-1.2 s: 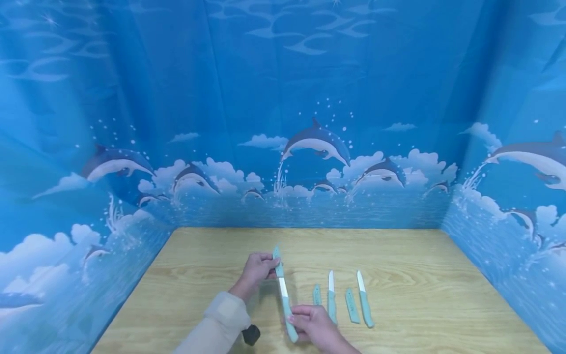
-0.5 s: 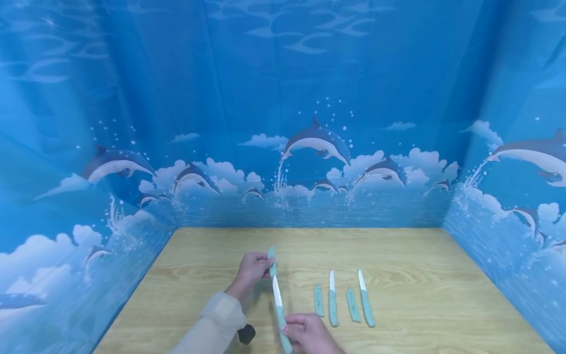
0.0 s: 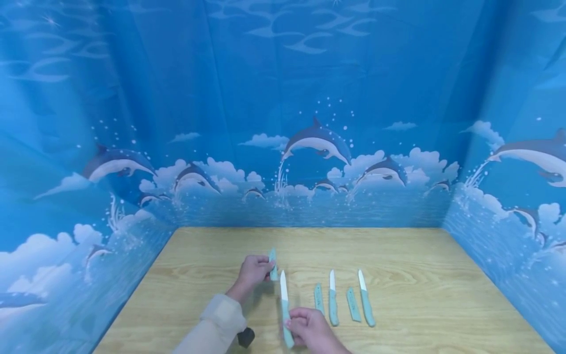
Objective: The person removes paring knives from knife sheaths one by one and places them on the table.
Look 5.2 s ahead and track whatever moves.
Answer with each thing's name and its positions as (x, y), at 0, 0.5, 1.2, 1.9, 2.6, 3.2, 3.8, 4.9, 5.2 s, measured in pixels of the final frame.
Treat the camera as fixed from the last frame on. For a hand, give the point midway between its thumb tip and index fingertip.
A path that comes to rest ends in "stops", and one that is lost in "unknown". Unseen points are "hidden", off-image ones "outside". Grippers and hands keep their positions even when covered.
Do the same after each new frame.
mint-handled paring knife: (285, 308) (287, 304) (288, 302) (296, 297) (299, 292) (300, 293) (300, 294) stops
mint green knife sheath: (273, 265) (273, 267) (274, 268) (275, 273) (280, 282) (285, 288) (286, 290) (290, 295) (290, 296)
left hand: (272, 263) (272, 263) (272, 265) (274, 270) (278, 279) (282, 286) (283, 289) (286, 293) (286, 295)
right hand: (285, 322) (285, 319) (287, 314) (291, 311) (295, 303) (300, 296) (302, 296) (301, 303) (301, 306)

